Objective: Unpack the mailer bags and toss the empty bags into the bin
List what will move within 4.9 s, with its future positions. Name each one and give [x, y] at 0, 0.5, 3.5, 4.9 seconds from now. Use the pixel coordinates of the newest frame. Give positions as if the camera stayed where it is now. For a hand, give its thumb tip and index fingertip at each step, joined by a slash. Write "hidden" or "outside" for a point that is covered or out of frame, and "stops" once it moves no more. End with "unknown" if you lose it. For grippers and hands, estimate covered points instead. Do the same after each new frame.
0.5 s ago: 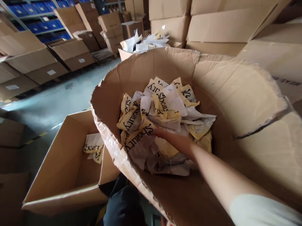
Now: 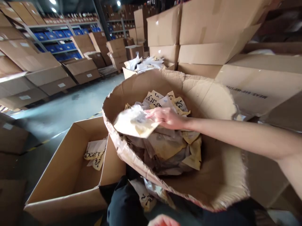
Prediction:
white and yellow plastic mailer bag: [136, 122] [207, 201] outside [166, 224]

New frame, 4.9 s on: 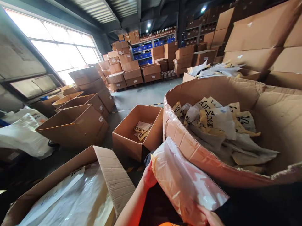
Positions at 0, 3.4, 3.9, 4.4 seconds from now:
white and yellow plastic mailer bag: [184, 182] [180, 182] [152, 167] [129, 148]
left hand: [153, 160]/[162, 161] [152, 162]/[159, 162] [133, 166]/[135, 160] [113, 156]/[115, 150]

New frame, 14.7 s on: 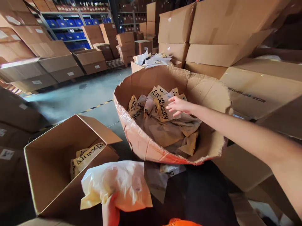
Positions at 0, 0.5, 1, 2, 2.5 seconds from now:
white and yellow plastic mailer bag: hidden hidden [148, 105] [146, 151] [147, 168]

